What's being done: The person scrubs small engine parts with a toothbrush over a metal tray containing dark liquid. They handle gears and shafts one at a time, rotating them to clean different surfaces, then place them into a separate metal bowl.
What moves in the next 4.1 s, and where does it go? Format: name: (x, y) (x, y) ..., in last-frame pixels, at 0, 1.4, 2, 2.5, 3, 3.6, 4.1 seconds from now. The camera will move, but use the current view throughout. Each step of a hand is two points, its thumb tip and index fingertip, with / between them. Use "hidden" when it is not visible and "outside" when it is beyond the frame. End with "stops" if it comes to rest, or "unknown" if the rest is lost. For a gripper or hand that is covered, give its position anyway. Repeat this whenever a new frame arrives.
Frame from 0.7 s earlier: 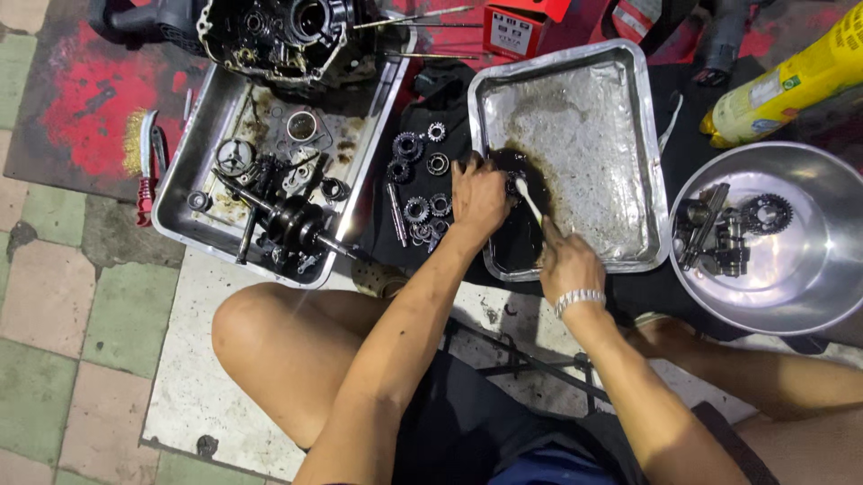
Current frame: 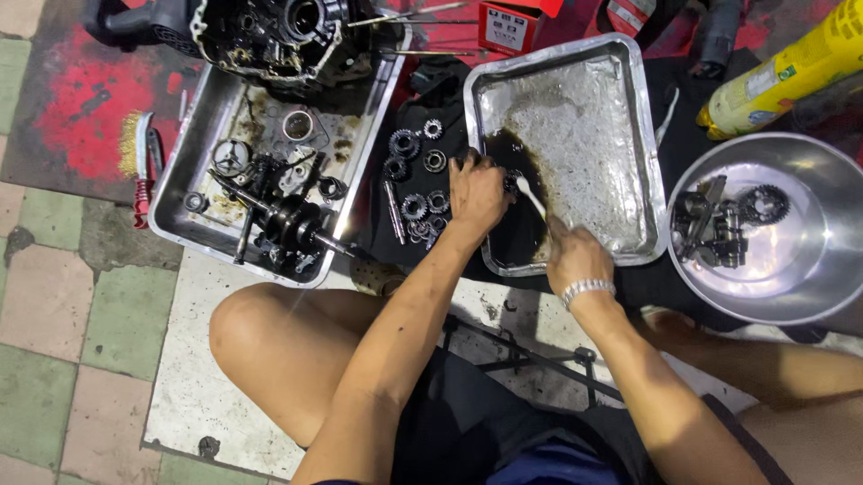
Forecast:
right hand: (555, 244)/(546, 210) (571, 234)/(555, 204) (568, 239)/(558, 211) (555, 229)/(548, 200) (566, 243)/(555, 214) (562, 237)/(554, 207) (561, 237)/(549, 209)

